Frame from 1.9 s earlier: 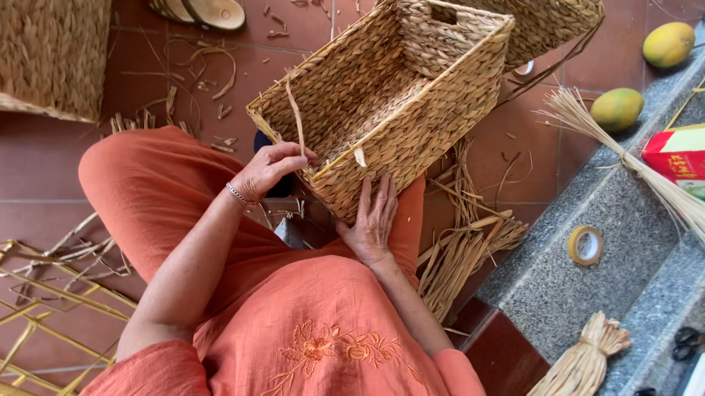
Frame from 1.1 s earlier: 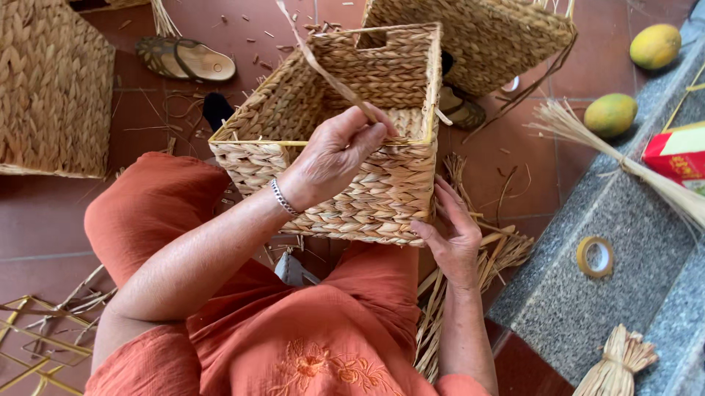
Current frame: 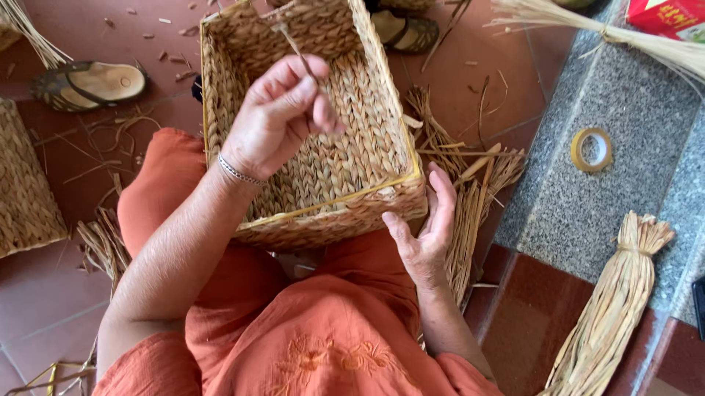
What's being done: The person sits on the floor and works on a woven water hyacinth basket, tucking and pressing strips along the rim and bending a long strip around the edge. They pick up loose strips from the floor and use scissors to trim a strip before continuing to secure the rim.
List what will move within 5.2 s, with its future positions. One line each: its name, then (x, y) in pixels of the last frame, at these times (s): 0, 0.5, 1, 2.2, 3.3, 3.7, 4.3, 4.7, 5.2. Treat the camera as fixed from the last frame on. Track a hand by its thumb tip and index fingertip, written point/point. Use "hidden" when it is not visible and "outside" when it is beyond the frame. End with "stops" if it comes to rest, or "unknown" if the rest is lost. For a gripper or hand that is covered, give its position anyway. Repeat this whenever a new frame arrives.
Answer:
woven water hyacinth basket with yellow wire rim: (312, 123) (291, 152) (289, 165) (298, 196) (306, 207) (313, 211) (315, 215) stops
short thin hyacinth strip: (313, 79) (354, 195) (344, 202) (364, 231) (374, 249) (375, 252) stops
left hand: (306, 81)/(322, 80) (338, 195)/(354, 189) (332, 194)/(338, 184) (352, 236)/(367, 228) (365, 250)/(370, 240) (367, 258)/(374, 246) (364, 258)/(376, 247) stops
right hand: (387, 213)/(436, 173) (362, 218)/(409, 185) (364, 225)/(404, 194) (386, 230)/(382, 223) (383, 260)/(396, 260) (379, 254)/(392, 256) (380, 258)/(402, 256) (380, 263)/(403, 260) (381, 261)/(407, 247)

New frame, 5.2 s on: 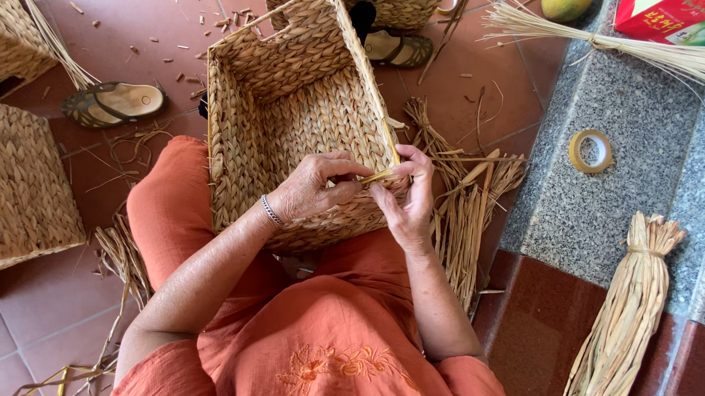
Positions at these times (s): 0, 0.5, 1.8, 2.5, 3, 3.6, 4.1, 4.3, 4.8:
woven water hyacinth basket with yellow wire rim: (301, 126) (307, 129) (286, 141) (294, 140) (307, 150) (283, 183) stops
long pale hyacinth strip: hidden hidden (484, 198) (472, 202) (517, 201) (346, 205) (290, 217) (247, 215) (264, 216)
left hand: (354, 189)/(368, 173) (367, 193)/(367, 181) (308, 211)/(300, 218) (319, 212)/(309, 215) (370, 245)/(374, 243) (423, 270)/(425, 249) (279, 219)/(295, 205) (228, 206)/(243, 201) (280, 238)/(287, 220)
right hand: (372, 187)/(397, 168) (385, 194)/(406, 159) (421, 208)/(420, 205) (434, 233)/(448, 235) (504, 263)/(493, 258) (438, 306)/(432, 292) (432, 310)/(431, 299) (416, 311)/(418, 303) (396, 301)/(400, 289)

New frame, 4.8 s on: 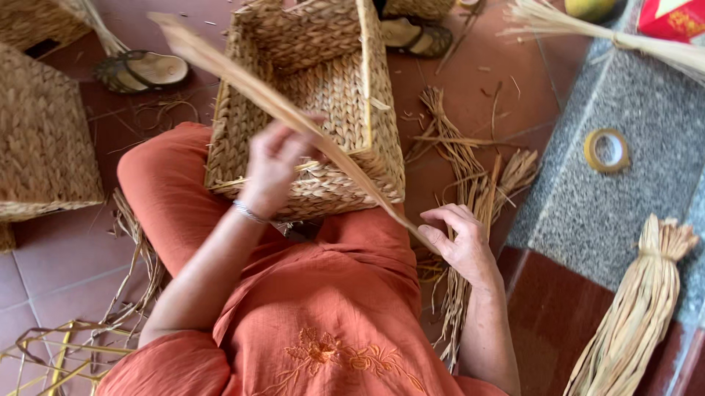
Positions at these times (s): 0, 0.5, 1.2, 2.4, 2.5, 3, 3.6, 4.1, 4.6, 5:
long pale hyacinth strip: (295, 119) (417, 153) (430, 149) (412, 193) (418, 190) (561, 232) (508, 244) (479, 229) (440, 210) (442, 191)
long whitish split hyacinth strip: hidden hidden hidden hidden hidden (243, 196) (187, 244) (220, 245) (220, 245) (249, 262)
orange-handled scissors: (433, 266) (433, 266) (433, 266) (433, 266) (433, 266) (433, 266) (433, 266) (433, 266) (434, 266) (448, 267)
left hand: (312, 132)/(319, 118) (403, 191)/(402, 190) (425, 196)/(423, 197) (421, 216)/(429, 210) (421, 207)/(427, 205) (177, 164)/(204, 179) (92, 196)/(91, 195) (363, 246)/(371, 233) (379, 234)/(382, 234) (406, 230)/(407, 230)
right hand: (421, 225)/(427, 213) (419, 181)/(421, 172) (437, 196)/(443, 179) (454, 215)/(443, 211) (473, 209)/(457, 213) (605, 221)/(589, 217) (574, 230)/(562, 225) (536, 204)/(523, 197) (442, 247)/(442, 249) (438, 251)/(453, 257)

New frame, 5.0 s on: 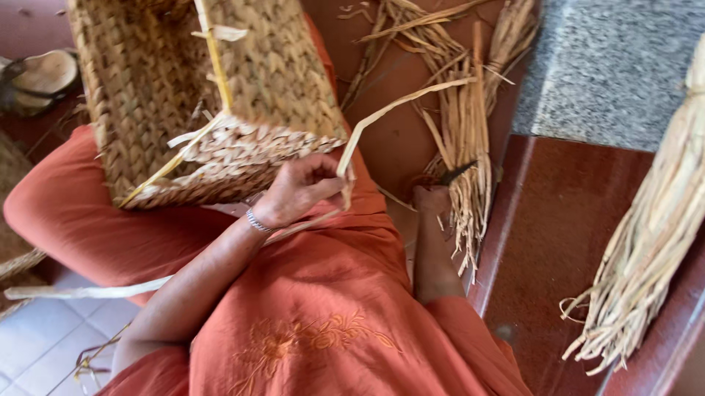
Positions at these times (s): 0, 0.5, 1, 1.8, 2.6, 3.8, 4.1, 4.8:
long pale hyacinth strip: (369, 119) (351, 102) (355, 103) (352, 109) (335, 137) (159, 191) (155, 192) (272, 166)
orange-handled scissors: (443, 179) (452, 224) (403, 224) (433, 264) (557, 187) stops
left hand: (340, 183)/(343, 180) (346, 166)/(346, 159) (354, 193)/(351, 183) (358, 179)/(353, 174) (305, 212)/(309, 207) outside/(26, 186) outside (264, 173)/(261, 169)
right hand: (414, 175)/(434, 176) (432, 240)/(438, 195) (383, 259)/(388, 201) (407, 290)/(407, 251) (465, 173)/(469, 161) (313, 194)/(321, 193) (343, 198)/(348, 198) (288, 191)/(274, 157)

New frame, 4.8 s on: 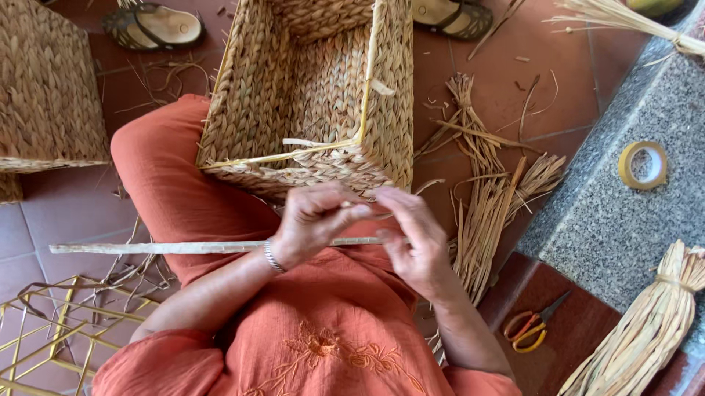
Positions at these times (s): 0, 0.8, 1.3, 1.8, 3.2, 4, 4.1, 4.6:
woven water hyacinth basket with yellow wire rim: (314, 88) (322, 47) (337, 28) (338, 24) (327, 36) (325, 35) stops
long pale hyacinth strip: (374, 206) (415, 167) (416, 146) (398, 109) (357, 87) (345, 81) (339, 78) (351, 83)
left hand: (364, 208)/(361, 203) (368, 134)/(372, 93) (365, 114)/(350, 64) (359, 76)/(353, 68) (337, 89)/(337, 79) (334, 65)/(340, 72) (325, 66)/(331, 72) (330, 82)/(329, 75)
right hand: (378, 231)/(383, 201) (416, 145)/(411, 144) (408, 146)/(408, 144) (396, 107)/(392, 98) (349, 87)/(356, 95) (346, 78)/(352, 87) (351, 77)/(352, 83) (358, 91)/(357, 84)

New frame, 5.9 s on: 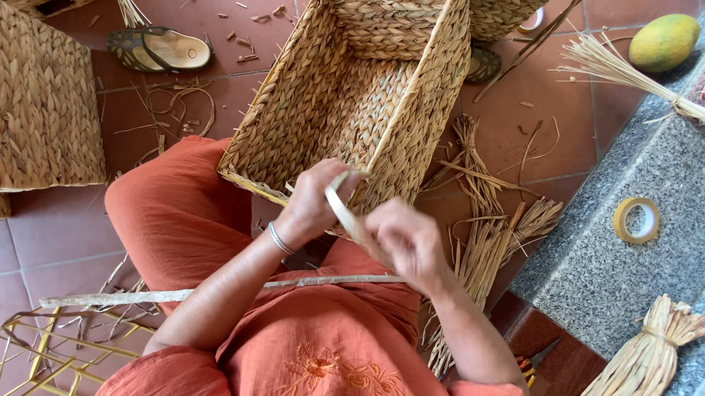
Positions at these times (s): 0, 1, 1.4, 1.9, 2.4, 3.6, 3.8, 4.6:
woven water hyacinth basket with yellow wire rim: (352, 121) (352, 109) (344, 106) (349, 111) (345, 116) (336, 117) (334, 116) (330, 118)
long pale hyacinth strip: (350, 220) (159, 104) (169, 110) (242, 115) (278, 123) (279, 121) (287, 106) (338, 106)
left hand: (361, 180)/(357, 175) (111, 76)/(98, 65) (76, 75)/(68, 54) (253, 129)/(274, 137) (336, 172)/(343, 166) (350, 178)/(350, 172) (346, 170)/(351, 171) (364, 168)/(355, 170)
right hand: (384, 233)/(371, 240) (374, 177)/(378, 172) (368, 177)/(370, 171) (364, 184)/(366, 178) (362, 186)/(365, 181) (354, 192)/(359, 182) (355, 187)/(361, 188) (380, 200)/(379, 208)

